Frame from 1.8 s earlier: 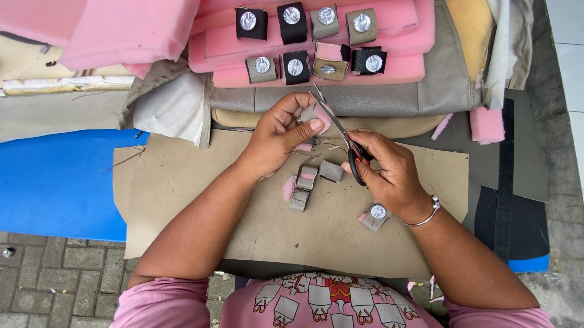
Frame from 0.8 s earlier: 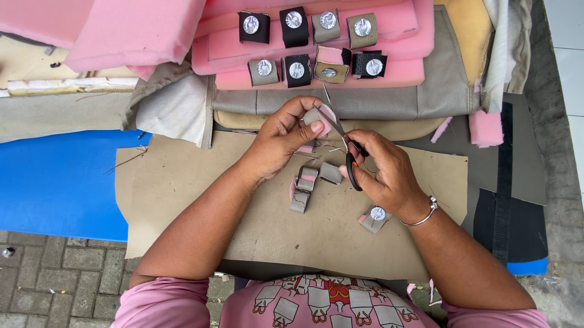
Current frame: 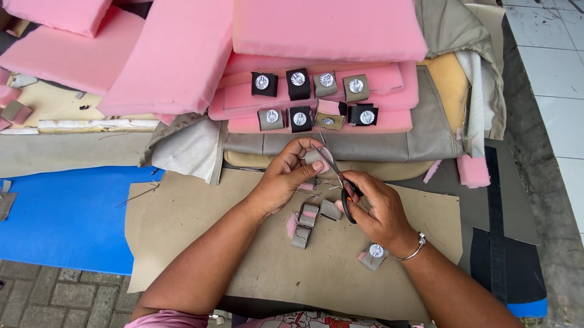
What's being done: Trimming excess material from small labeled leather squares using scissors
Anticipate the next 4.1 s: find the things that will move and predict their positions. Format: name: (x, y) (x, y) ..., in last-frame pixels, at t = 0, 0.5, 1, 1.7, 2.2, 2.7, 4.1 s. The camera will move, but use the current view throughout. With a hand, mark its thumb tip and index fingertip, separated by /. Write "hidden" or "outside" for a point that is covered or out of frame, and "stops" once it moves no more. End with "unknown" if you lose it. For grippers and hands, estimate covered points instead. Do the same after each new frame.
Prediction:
grey leather square with pink foam and black tab: (318, 160) (317, 162) (322, 169) stops
left hand: (323, 165)/(323, 146) (322, 170)/(320, 152) (325, 173)/(329, 158) (319, 163)/(327, 154) (317, 162)/(327, 157) (317, 164)/(327, 160) (323, 173)/(326, 154)

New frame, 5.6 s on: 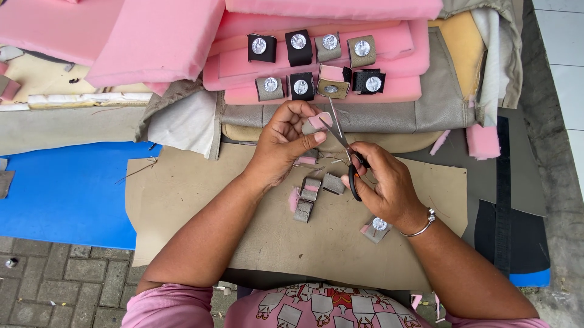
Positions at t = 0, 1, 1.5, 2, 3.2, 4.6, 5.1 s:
black-handled scissors: (348, 149) (349, 147) (352, 143) (373, 139) (350, 151) (347, 149) (355, 147)
grey leather square with pink foam and black tab: (317, 124) (308, 123) (315, 126) (329, 135) (323, 138) (329, 142) (316, 120)
left hand: (323, 135)/(311, 114) (322, 136)/(316, 114) (318, 136)/(315, 116) (328, 146)/(330, 122) (324, 136)/(334, 130) (333, 151)/(338, 131) (318, 123)/(319, 101)
right hand: (345, 175)/(349, 152) (346, 171)/(350, 148) (354, 165)/(353, 144) (359, 160)/(374, 129) (348, 175)/(354, 144) (346, 170)/(351, 140) (349, 168)/(356, 139)

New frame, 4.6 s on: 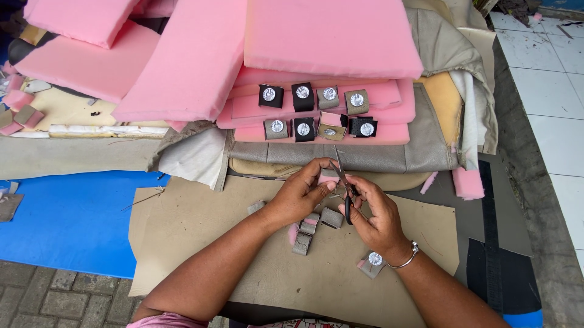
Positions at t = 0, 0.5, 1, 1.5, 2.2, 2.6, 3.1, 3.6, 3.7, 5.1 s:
black-handled scissors: (345, 185) (352, 184) (337, 194) (341, 191) (329, 196) (333, 193) (350, 182) (367, 176) (373, 178) (366, 196)
grey leather square with pink foam and black tab: (328, 179) (317, 158) (305, 150) (302, 149) (299, 155) (308, 152) (316, 157) (331, 170) (335, 174) (334, 177)
left hand: (332, 186)/(336, 169) (319, 161)/(320, 142) (309, 155)/(309, 138) (306, 152)/(304, 134) (301, 150)/(306, 141) (301, 158)/(314, 135) (319, 167)/(314, 142) (334, 186)/(328, 152) (336, 190)/(331, 160) (342, 188)/(338, 167)
right hand: (343, 205)/(348, 177) (346, 203)/(352, 177) (340, 215)/(335, 194) (341, 210)/(337, 189) (337, 216)/(334, 196) (337, 214)/(334, 195) (348, 204)/(350, 184) (358, 196)/(363, 168) (360, 196)/(367, 166) (354, 209)/(364, 177)

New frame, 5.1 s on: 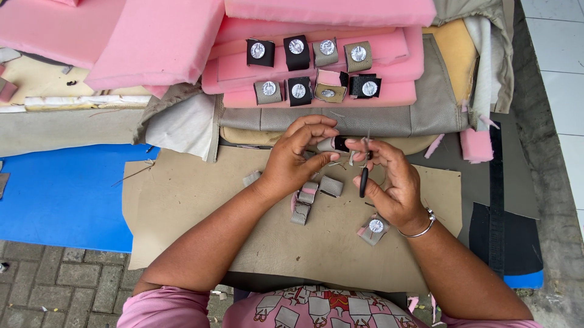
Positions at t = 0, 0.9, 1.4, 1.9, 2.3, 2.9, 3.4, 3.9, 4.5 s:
black-handled scissors: (367, 164) (349, 151) (351, 150) (352, 152) (353, 153) (350, 152) (350, 151) stops
grey leather square with pink foam and black tab: (332, 144) (319, 126) (330, 140) (330, 140) (329, 140) (329, 141) (322, 131) (322, 136) (318, 130)
left hand: (341, 156)/(337, 134) (313, 127)/(321, 114) (325, 142)/(331, 124) (323, 142)/(332, 125) (323, 142)/(333, 125) (324, 144)/(331, 127) (327, 145)/(322, 114) (330, 153)/(326, 120) (322, 144)/(321, 115)
right hand: (354, 178)/(365, 143) (349, 176)/(350, 152) (354, 172)/(354, 148) (352, 176)/(354, 154) (358, 174)/(357, 152) (349, 177)/(350, 154) (349, 177)/(351, 148) stops

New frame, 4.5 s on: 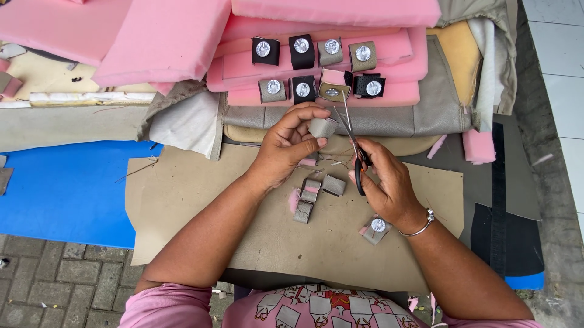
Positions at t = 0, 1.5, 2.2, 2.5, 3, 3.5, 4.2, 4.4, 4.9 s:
black-handled scissors: (355, 145) (346, 150) (352, 144) (353, 144) (345, 152) (360, 143) (356, 146) (354, 144) (360, 142)
grey leather square with pink foam and black tab: (322, 128) (320, 125) (299, 150) (290, 161) (276, 178) stops
grey leather square with pink foam side: (308, 159) (308, 159) (307, 159) (313, 138) (320, 128) (322, 141) (325, 159) stops
grey leather square with dark back: (334, 185) (334, 185) (334, 185) (334, 185) (334, 185) (336, 176) (326, 121) (328, 121) (318, 133)
left hand: (326, 141)/(325, 112) (318, 128)/(310, 114) (308, 172)/(316, 151) (319, 148)/(323, 125) (317, 130)/(314, 113) (332, 188)/(337, 164) (329, 139)/(327, 111) (321, 134)/(322, 112) (314, 180)/(331, 142)
right hand: (354, 170)/(353, 142) (351, 175)/(353, 151) (353, 168)/(358, 145) (353, 167)/(358, 145) (350, 175)/(350, 153) (357, 167)/(365, 142) (355, 171)/(361, 146) (355, 171)/(360, 146) (358, 167)/(364, 144)

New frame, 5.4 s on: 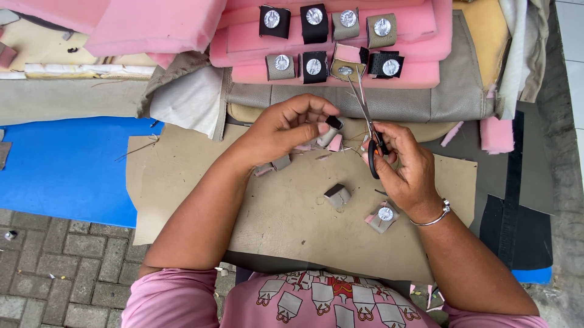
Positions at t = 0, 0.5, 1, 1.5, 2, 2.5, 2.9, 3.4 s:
black-handled scissors: (370, 128) (366, 131) (372, 137) (371, 130) (355, 131) (358, 130) (360, 131) (370, 129)
grey leather square with dark back: (317, 126) (307, 138) hidden hidden hidden hidden hidden hidden
grey leather square with pink stripe: (328, 130) (322, 106) (340, 119) (333, 104) (330, 106) (333, 117) (335, 120) (335, 114)
left hand: (326, 130)/(335, 112) (309, 105)/(317, 91) (333, 120)/(333, 108) (316, 98)/(326, 88) (317, 97)/(321, 85) (321, 102)/(325, 104) (327, 104)/(330, 108) (326, 100)/(337, 95)
right hand: (367, 154)/(375, 129) (364, 159)/(371, 132) (369, 165)/(367, 130) (362, 161)/(379, 125) (355, 162)/(363, 130) (363, 158)/(366, 126) (365, 157)/(367, 127) (365, 156)/(376, 125)

